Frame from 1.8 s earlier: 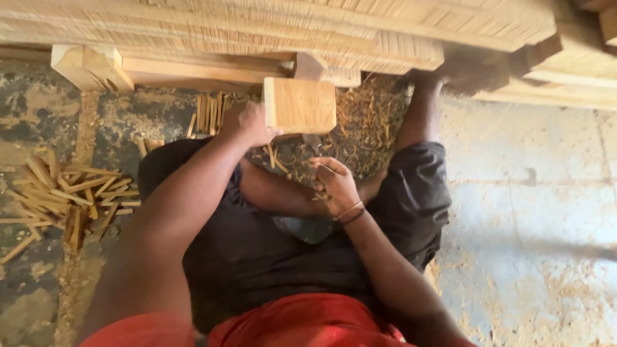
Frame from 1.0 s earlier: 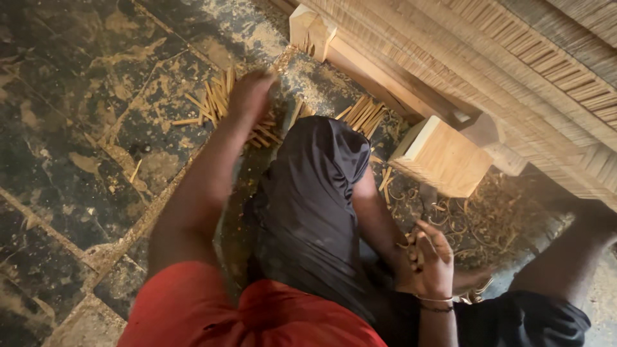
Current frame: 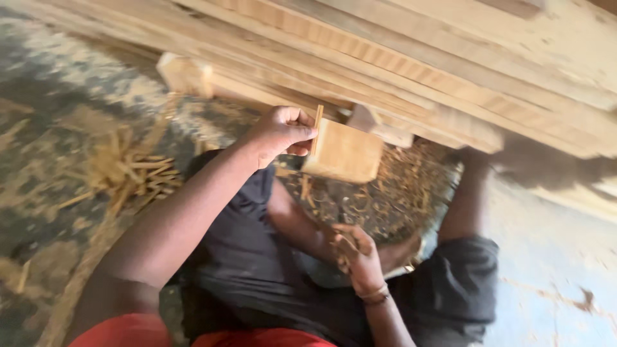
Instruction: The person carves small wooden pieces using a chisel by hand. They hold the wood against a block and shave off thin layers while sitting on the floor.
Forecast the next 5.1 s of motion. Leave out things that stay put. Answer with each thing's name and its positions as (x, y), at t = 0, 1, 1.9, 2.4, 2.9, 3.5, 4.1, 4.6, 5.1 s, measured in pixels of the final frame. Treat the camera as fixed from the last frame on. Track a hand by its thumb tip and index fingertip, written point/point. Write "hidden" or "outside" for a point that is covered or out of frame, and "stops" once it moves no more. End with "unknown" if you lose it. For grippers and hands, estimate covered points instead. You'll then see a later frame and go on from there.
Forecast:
wide-bladed chisel with wooden handle: (339, 229) (382, 191) (367, 204) (360, 210) (373, 210) (369, 208) (358, 208) (358, 203) (360, 195)
thin wooden stick: (317, 130) (359, 151) (359, 151) (363, 149) stops
left hand: (314, 129)/(312, 129) (348, 178)/(350, 168) (353, 171)/(350, 168) (389, 224)/(383, 220) (364, 172)/(361, 162) (363, 172)/(372, 152) (386, 224)/(375, 222) (392, 210)/(381, 211) (396, 206)/(386, 208)
right hand: (339, 237)/(335, 228) (376, 223)/(393, 196) (358, 226)/(370, 207) (348, 238)/(353, 224) (361, 232)/(379, 207) (357, 232)/(375, 207) (344, 235)/(348, 230) (347, 222)/(350, 217) (351, 218)/(354, 213)

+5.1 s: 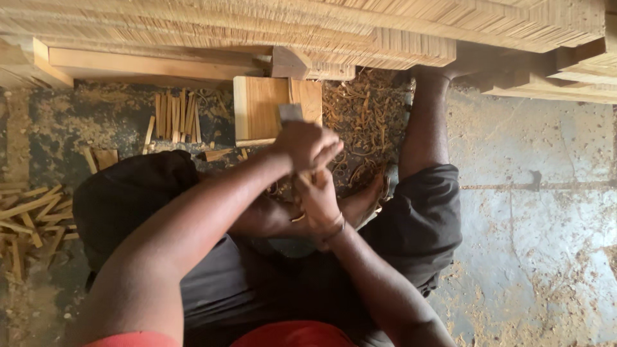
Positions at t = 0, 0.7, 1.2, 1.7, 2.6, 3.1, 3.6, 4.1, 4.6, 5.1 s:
wide-bladed chisel with wooden handle: (299, 149) (298, 115) (294, 116) (366, 130) (311, 148) (295, 172) (294, 165) stops
left hand: (341, 153)/(331, 155) (339, 119)/(328, 123) (298, 86)/(300, 109) (286, 121)/(288, 107) (289, 120)/(285, 105) (336, 171)/(327, 172) (334, 159)/(323, 162) stops
right hand: (295, 178)/(297, 172) (290, 148)/(292, 148) (289, 132)/(290, 113) (360, 147)/(369, 121) (304, 174)/(316, 145) (287, 199)/(288, 190) stops

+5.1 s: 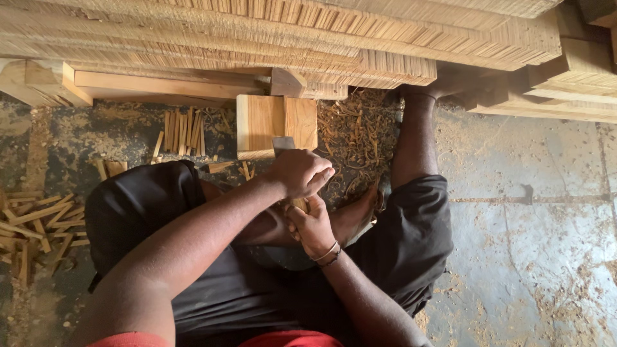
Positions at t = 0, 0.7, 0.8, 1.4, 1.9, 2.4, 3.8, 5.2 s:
wide-bladed chisel with wooden handle: (293, 179) (294, 168) (294, 164) (293, 124) (360, 136) (315, 150) (294, 155) (333, 126)
thin wooden stick: (284, 116) (284, 116) (284, 116) (283, 112) (281, 109) (283, 114) hidden (279, 104)
left hand: (331, 173)/(321, 178) (331, 161)/(323, 164) (331, 156)/(324, 158) (334, 120)/(328, 120) (281, 117)/(280, 120) (281, 133)/(280, 128) (322, 158)/(312, 158) (287, 135)/(284, 124)
right hand: (287, 207)/(289, 203) (287, 193)/(287, 184) (288, 191)/(288, 181) (287, 155)/(287, 148) (342, 155)/(365, 128) (306, 176)/(321, 144) (288, 178)/(290, 180) (317, 154)/(340, 124)

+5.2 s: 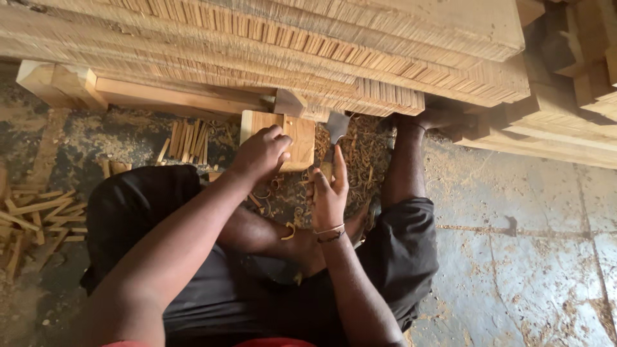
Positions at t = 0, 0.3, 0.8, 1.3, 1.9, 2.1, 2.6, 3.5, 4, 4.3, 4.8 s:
wide-bladed chisel with wooden handle: (332, 151) (327, 153) (314, 159) (307, 165) (304, 185) (300, 196) (291, 192) (286, 179) (290, 153) (310, 176) (285, 184)
thin wooden stick: (283, 129) (299, 143) (285, 132) stops
left hand: (289, 157)/(287, 147) (284, 150)/(283, 154) (278, 145)/(277, 145) (279, 147)/(277, 148) (292, 155)/(285, 145) (317, 180)/(314, 180) (322, 191)/(315, 193) (320, 172)/(315, 174) (325, 152)/(308, 156) (345, 187)/(334, 187) (320, 181)/(315, 181)
right hand: (316, 175)/(338, 150) (312, 174)/(333, 148) (303, 179)/(320, 151) (299, 184)/(312, 158) (296, 209)/(310, 180) (292, 221)/(304, 192) (286, 216)/(288, 208) (283, 202)/(283, 193) (284, 177)/(285, 170) (301, 202)/(304, 195) (278, 205)/(279, 201)

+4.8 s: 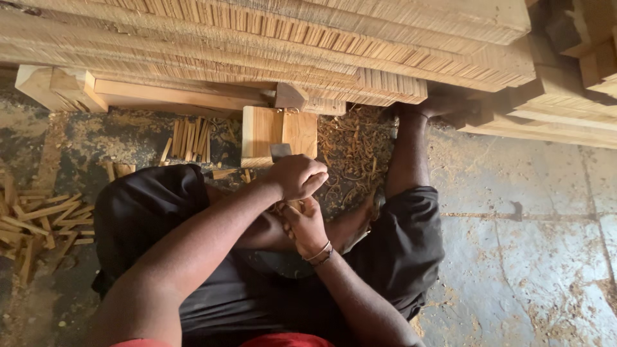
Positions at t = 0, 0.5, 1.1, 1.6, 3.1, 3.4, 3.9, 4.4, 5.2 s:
wide-bladed chisel with wooden handle: (288, 184) (292, 162) (310, 141) (349, 154) (315, 160) (307, 162) (304, 179) (286, 182) (287, 148)
left hand: (325, 178)/(319, 178) (327, 156)/(323, 156) (277, 103)/(275, 107) (299, 150)/(294, 148) (275, 143)/(277, 139) (276, 140)/(278, 136) (294, 145)/(300, 133) (319, 178)/(305, 181) (320, 138)/(310, 143)
right hand: (283, 206)/(284, 201) (284, 182)/(285, 182) (307, 162)/(316, 132) (335, 173)/(353, 147) (310, 176)/(319, 153) (302, 184)/(313, 157) (294, 205)/(310, 173) (279, 205)/(279, 202) (277, 165)/(278, 165)

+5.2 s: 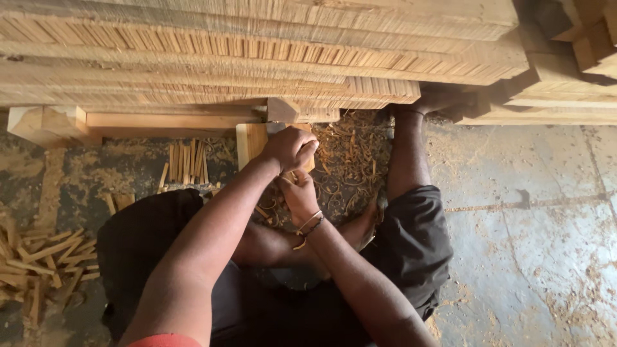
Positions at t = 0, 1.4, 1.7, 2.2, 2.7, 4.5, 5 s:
wide-bladed chisel with wooden handle: (284, 157) (326, 148) (327, 148) (312, 159) (307, 154) hidden hidden
thin wooden stick: hidden (265, 129) (265, 135) (265, 143) (265, 151) hidden hidden
left hand: (315, 144)/(306, 150) (258, 135)/(245, 124) (275, 137)/(265, 129) (271, 124)/(265, 123) (258, 123)/(258, 125) (334, 188)/(332, 184) (337, 191)/(336, 184)
right hand: (276, 175)/(277, 175) (313, 168)/(328, 144) (314, 162)/(330, 143) (298, 166)/(315, 148) (294, 166)/(309, 148) unknown

